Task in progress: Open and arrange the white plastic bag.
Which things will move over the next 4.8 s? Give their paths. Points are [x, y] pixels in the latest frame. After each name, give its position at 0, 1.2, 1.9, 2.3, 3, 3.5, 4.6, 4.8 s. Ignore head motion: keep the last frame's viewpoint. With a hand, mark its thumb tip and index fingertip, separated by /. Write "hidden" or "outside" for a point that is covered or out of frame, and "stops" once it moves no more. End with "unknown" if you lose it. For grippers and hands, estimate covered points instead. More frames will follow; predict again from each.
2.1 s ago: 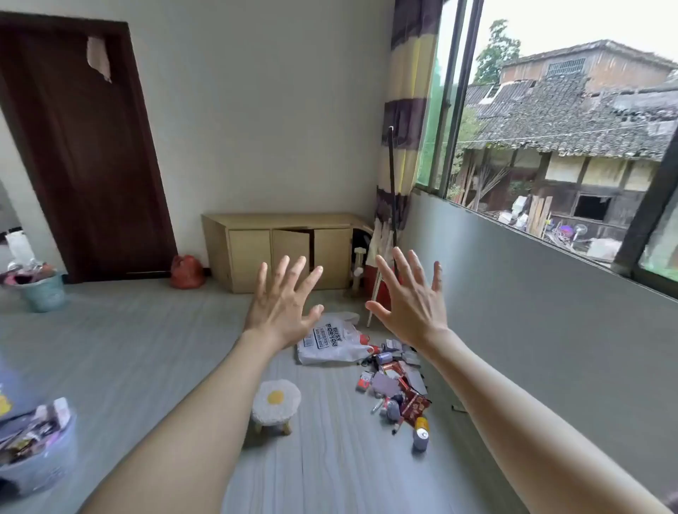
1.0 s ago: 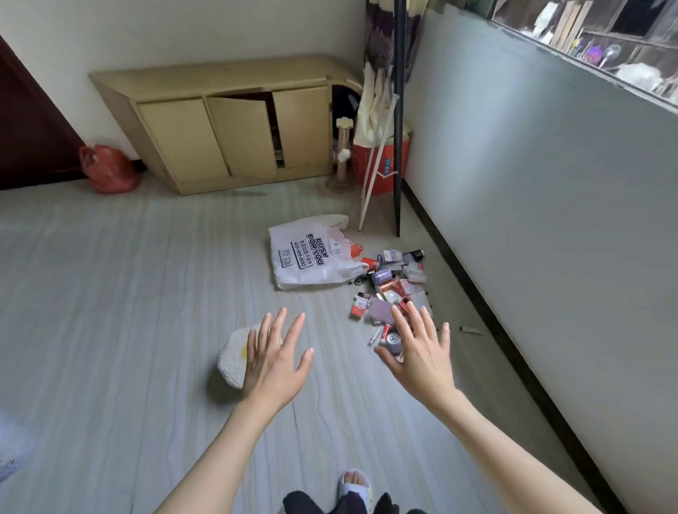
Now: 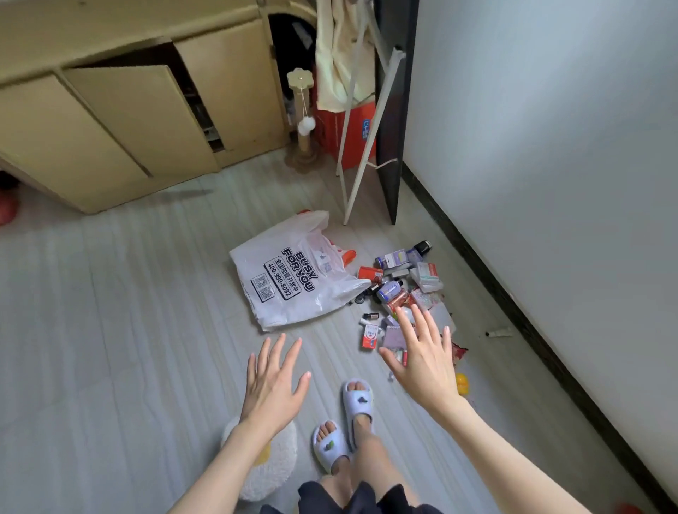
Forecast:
white printed plastic bag: [293, 271] [293, 271] [300, 272] [311, 268] [336, 294] [329, 302] [328, 310] [319, 299]
left hand: [306, 367]/[296, 332] [321, 284]/[326, 269] [324, 273]/[323, 273] [323, 251]/[324, 253] [340, 273]/[341, 273] [334, 265]/[334, 271] [327, 286]/[331, 285] [325, 277]/[325, 280]
right hand: [380, 345]/[400, 304] [340, 292]/[353, 279] [346, 274]/[345, 269] [316, 265]/[326, 260] [350, 273]/[345, 272] [330, 284]/[346, 277] [341, 288]/[340, 285] [353, 290]/[352, 290]

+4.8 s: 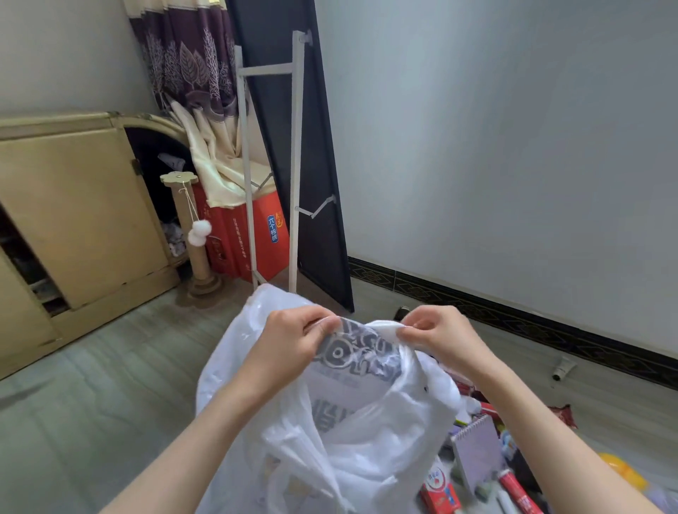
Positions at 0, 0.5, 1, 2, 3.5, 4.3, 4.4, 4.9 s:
white printed plastic bag: [334, 413] [300, 412] [349, 400] [346, 421] [307, 421] [356, 411] [357, 412] [367, 411]
left hand: [336, 318]/[339, 326] [312, 282]/[311, 311] [277, 295]/[282, 308] [334, 311]/[338, 319] [299, 294]/[300, 303] [289, 302]/[296, 305] [312, 302]/[314, 281] [353, 318]/[353, 306]
right hand: [396, 334]/[396, 333] [347, 325]/[354, 288] [375, 313]/[382, 318] [378, 310]/[382, 311] [353, 317]/[352, 312] [382, 291]/[404, 316] [384, 286]/[391, 314] [370, 304]/[365, 304]

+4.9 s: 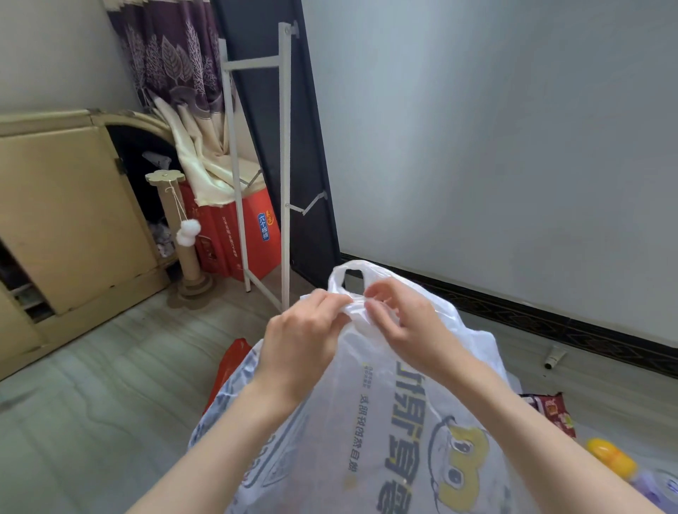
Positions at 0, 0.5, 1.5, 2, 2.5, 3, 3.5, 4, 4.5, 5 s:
white printed plastic bag: [366, 408] [329, 391] [332, 399] [346, 378] [338, 398] [353, 404] [326, 407] [306, 403] [363, 421] [321, 411]
left hand: [349, 314]/[348, 303] [296, 292]/[300, 289] [314, 303]/[318, 293] [259, 305]/[275, 306] [297, 301]/[313, 297] [320, 340]/[326, 277] [322, 295]/[321, 301] [268, 298]/[276, 300] [361, 323]/[364, 315] [321, 296]/[326, 296]
right hand: [365, 300]/[360, 300] [406, 285]/[405, 291] [372, 331]/[365, 304] [429, 303]/[417, 305] [350, 342]/[368, 295] [387, 311]/[377, 309] [387, 311]/[383, 306] [398, 322]/[393, 329] [385, 315]/[384, 317] [340, 332]/[350, 295]

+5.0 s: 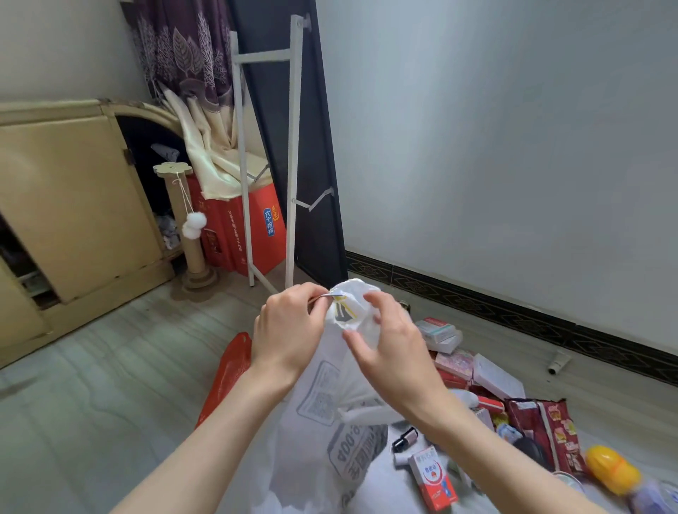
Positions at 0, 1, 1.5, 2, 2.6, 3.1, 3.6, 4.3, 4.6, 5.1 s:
white printed plastic bag: [323, 408] [329, 402] [326, 417] [338, 389] [337, 396] [362, 401] [353, 386] [352, 407] [314, 406] [329, 462]
left hand: [326, 291]/[331, 292] [294, 295]/[299, 296] [390, 329]/[386, 291] [310, 276]/[322, 292] [277, 288]/[298, 277] [356, 319]/[357, 288] [331, 275]/[340, 282] [301, 298]/[301, 298] [298, 297]/[300, 271] [299, 451]/[308, 424]
right hand: [344, 329]/[356, 292] [387, 286]/[398, 311] [395, 262]/[392, 284] [343, 321]/[365, 278] [375, 280]/[393, 310] [390, 279]/[385, 290] [397, 299]/[401, 292] [379, 322]/[385, 332] [365, 320]/[367, 328] [375, 386]/[373, 366]

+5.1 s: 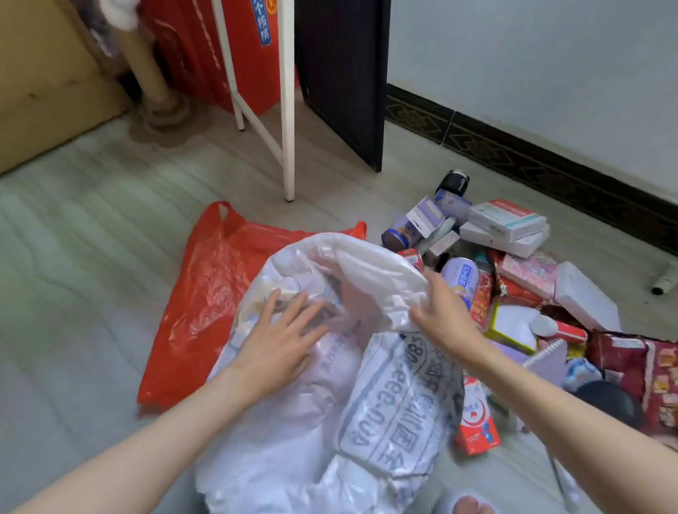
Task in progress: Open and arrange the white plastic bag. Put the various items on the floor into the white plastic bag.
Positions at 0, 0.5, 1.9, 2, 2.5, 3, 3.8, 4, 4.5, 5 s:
white printed plastic bag: [334, 382] [315, 365] [289, 376] [286, 376] [290, 365] stops
small red and white box: [476, 418] [476, 418] [476, 418] [474, 416] [465, 408] [518, 436] [359, 403] [329, 372] [332, 384] [332, 384]
slim white tube with silver cap: hidden hidden hidden hidden hidden [459, 383] [285, 375] [291, 353] hidden hidden
left hand: [292, 377]/[308, 343] [258, 310]/[273, 285] [309, 386]/[331, 348] [342, 396]/[366, 356] [447, 384]/[473, 360] [435, 385]/[436, 376] [273, 395]/[269, 399] [288, 358]/[277, 367] [315, 387]/[320, 364] [448, 393]/[457, 352]
right hand: [415, 305]/[414, 273] [416, 308]/[415, 261] [375, 399]/[356, 351] [420, 399]/[407, 350] [457, 429]/[490, 401] [511, 459]/[531, 428] [357, 426]/[368, 407] [328, 384]/[348, 363] [425, 414]/[432, 380] [496, 394]/[538, 371]

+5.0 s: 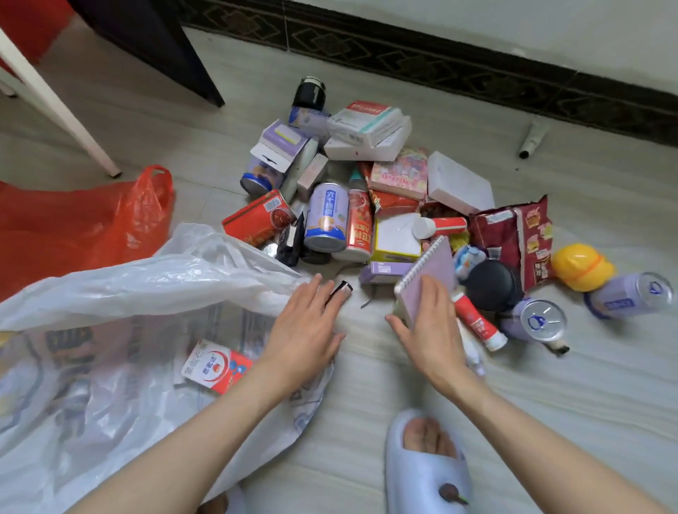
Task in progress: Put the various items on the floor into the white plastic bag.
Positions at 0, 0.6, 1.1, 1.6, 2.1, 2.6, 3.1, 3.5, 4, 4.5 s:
pink spiral notebook: [425, 278] [458, 263] [402, 316] [198, 370] [177, 365] stops
small dark bottle with pale label: [340, 291] [364, 290] [226, 369] [146, 368] [126, 371] stops
small green container: [412, 311] [412, 311] [412, 311] [412, 311] [412, 311] [412, 311] [420, 312] [412, 320] [359, 356] [142, 373]
red tube with white cap: [478, 321] [478, 321] [478, 321] [478, 321] [478, 321] [478, 321] [466, 315] [467, 324] [423, 356] [265, 353]
white tube with pale print: [472, 353] [472, 353] [472, 353] [472, 353] [472, 353] [472, 353] [456, 334] [456, 344] [421, 387] [262, 372]
left hand: [341, 333]/[342, 289] [363, 297]/[360, 281] [231, 384]/[225, 360] [137, 374]/[135, 367] [198, 410]/[192, 366] [351, 436]/[370, 384] [390, 337]/[406, 310] [402, 330]/[401, 311] [352, 375]/[342, 347] [150, 382]/[135, 370]
right hand: [390, 314]/[424, 276] [466, 279]/[470, 268] [442, 309]/[431, 297] [229, 365]/[215, 355] [321, 364]/[325, 334] [486, 373]/[491, 349] [454, 344]/[463, 318] [456, 353]/[462, 317] [418, 403]/[417, 361] [258, 393]/[255, 345]

